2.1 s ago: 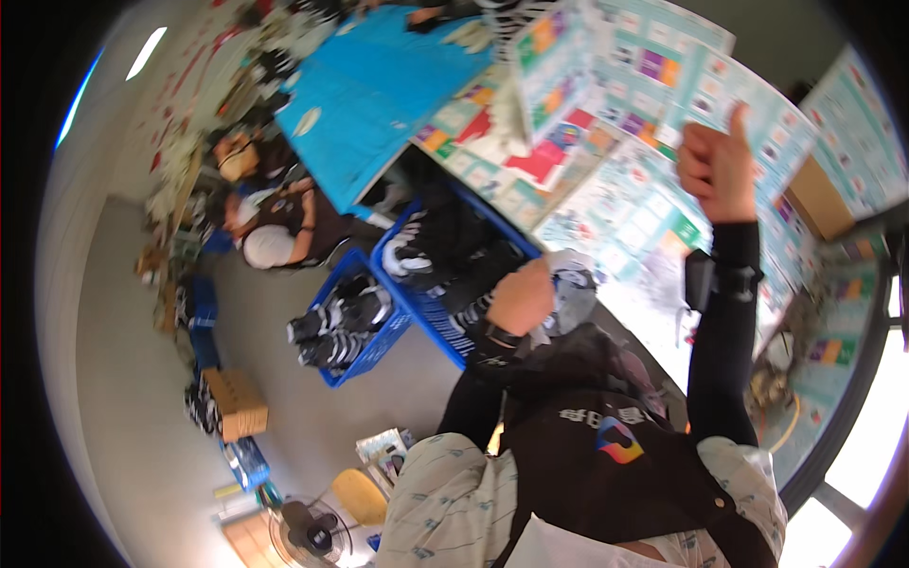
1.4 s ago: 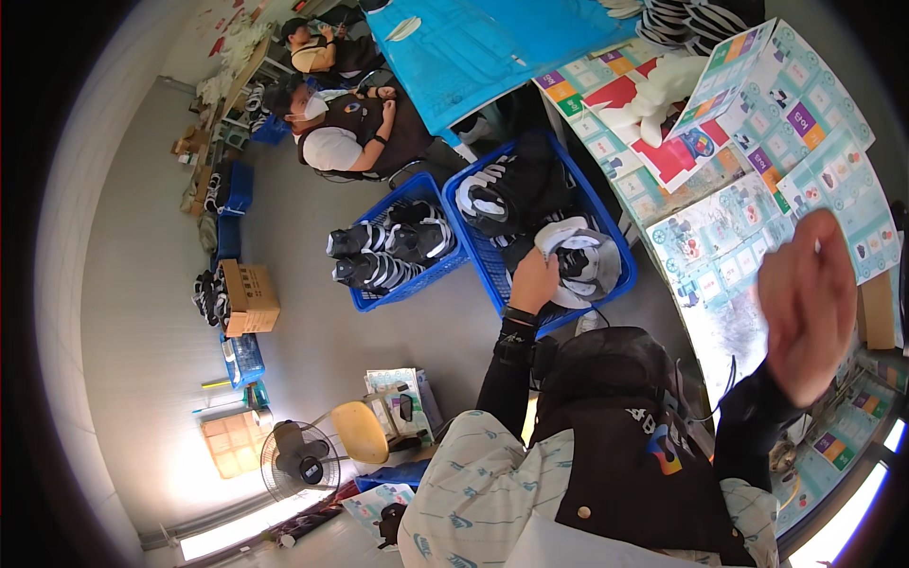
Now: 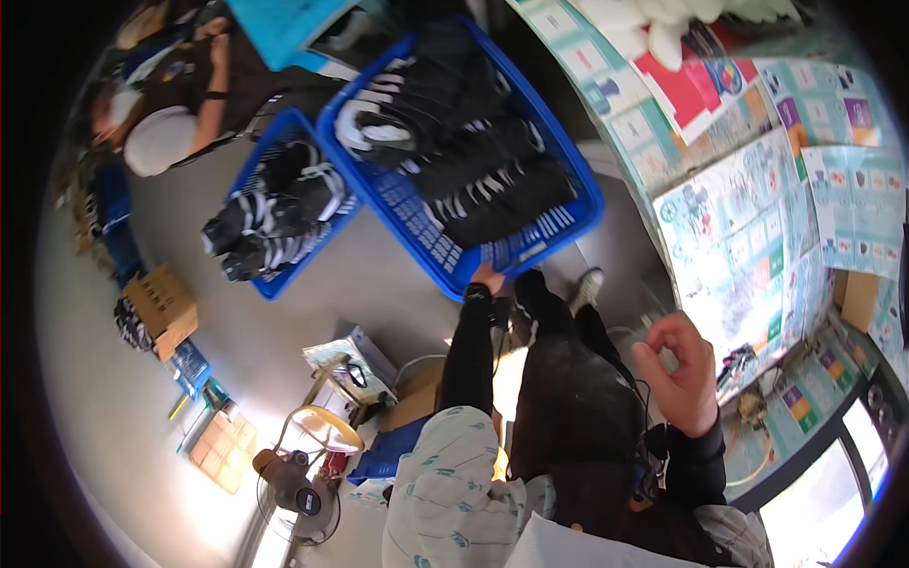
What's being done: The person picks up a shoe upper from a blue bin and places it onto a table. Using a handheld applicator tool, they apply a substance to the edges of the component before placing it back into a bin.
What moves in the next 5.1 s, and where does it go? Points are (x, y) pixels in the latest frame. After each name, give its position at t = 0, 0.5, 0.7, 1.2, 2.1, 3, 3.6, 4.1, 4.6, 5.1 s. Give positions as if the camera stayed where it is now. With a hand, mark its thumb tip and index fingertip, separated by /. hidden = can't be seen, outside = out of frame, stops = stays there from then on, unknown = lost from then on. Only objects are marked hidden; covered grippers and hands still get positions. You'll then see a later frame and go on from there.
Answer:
black shoe upper with grey lining: (523, 206) (523, 206) (547, 180) (548, 183) outside hidden hidden outside outside outside
left hand: (501, 267)/(495, 267) (562, 214)/(562, 209) (585, 200)/(583, 197) (505, 190)/(507, 187) (718, 454)/(742, 439) (697, 441)/(696, 439) (680, 432)/(678, 431) (685, 431)/(681, 423) (631, 371)/(638, 358) (665, 450)/(662, 429)
right hand: (637, 342)/(649, 340) (617, 298)/(621, 297) (621, 301)/(623, 298) (631, 325)/(635, 324) (744, 432)/(758, 440) (724, 462)/(744, 465) (708, 501)/(733, 512) (724, 409)/(727, 405) outside outside

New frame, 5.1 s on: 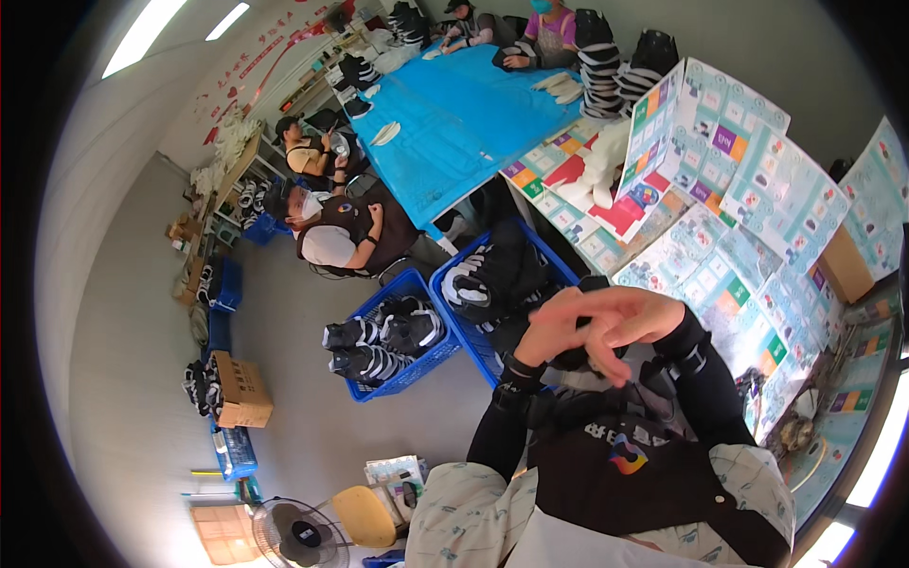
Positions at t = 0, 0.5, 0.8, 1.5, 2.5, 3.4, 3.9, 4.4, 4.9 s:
black shoe upper with grey lining: (582, 338) (586, 325) (630, 332) (711, 324) (742, 329) (743, 336) (742, 337) (742, 337) (743, 344)
spray gun applicator with hose: (750, 385) (750, 385) (750, 385) (745, 380) (755, 376) (733, 360) (733, 358) (732, 353) (732, 364)
left hand: (587, 310)/(583, 305) (583, 279)/(581, 286) (633, 278)/(629, 278) (701, 304)/(697, 297) (755, 319)/(742, 310) (757, 320)/(743, 312) (755, 318)/(741, 310) (752, 318)/(738, 312) (750, 326)/(741, 324)
right hand: (607, 332)/(541, 299) (612, 307)/(600, 270) (661, 306)/(655, 282) (725, 400)/(741, 395) (747, 391)/(750, 382) (735, 370)/(730, 367) (734, 368)/(730, 365) (736, 362)/(731, 359) (727, 368)/(726, 363)

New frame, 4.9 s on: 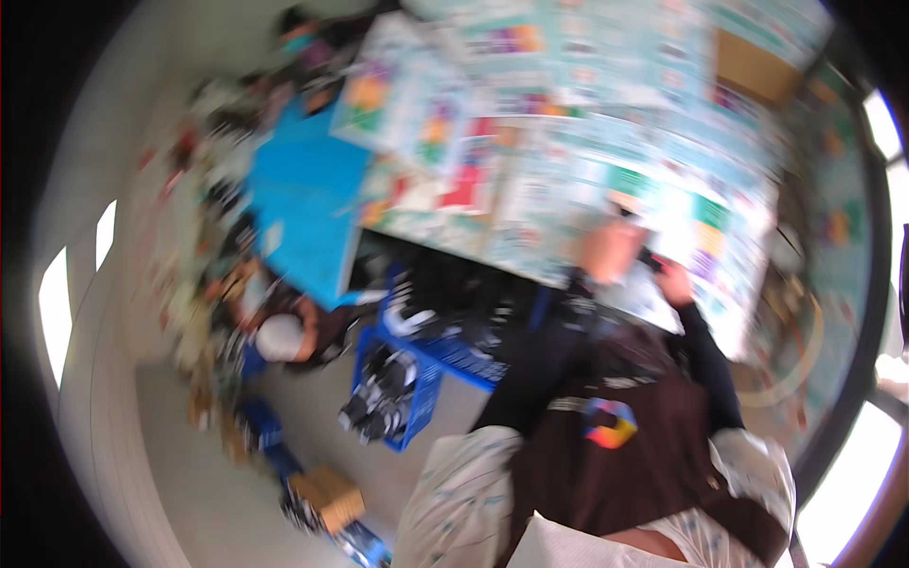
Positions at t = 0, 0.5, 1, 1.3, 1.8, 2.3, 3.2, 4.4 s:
black shoe upper with grey lining: (635, 256) (619, 241) (617, 242) (621, 248) (622, 252) stops
spray gun applicator with hose: (652, 261) (643, 254) (644, 256) (646, 259) (641, 264) (632, 259) stops
left hand: (631, 233)/(622, 234) (623, 224)/(609, 229) (623, 226)/(608, 229) (624, 229)/(609, 235) (618, 227)/(601, 230) stops

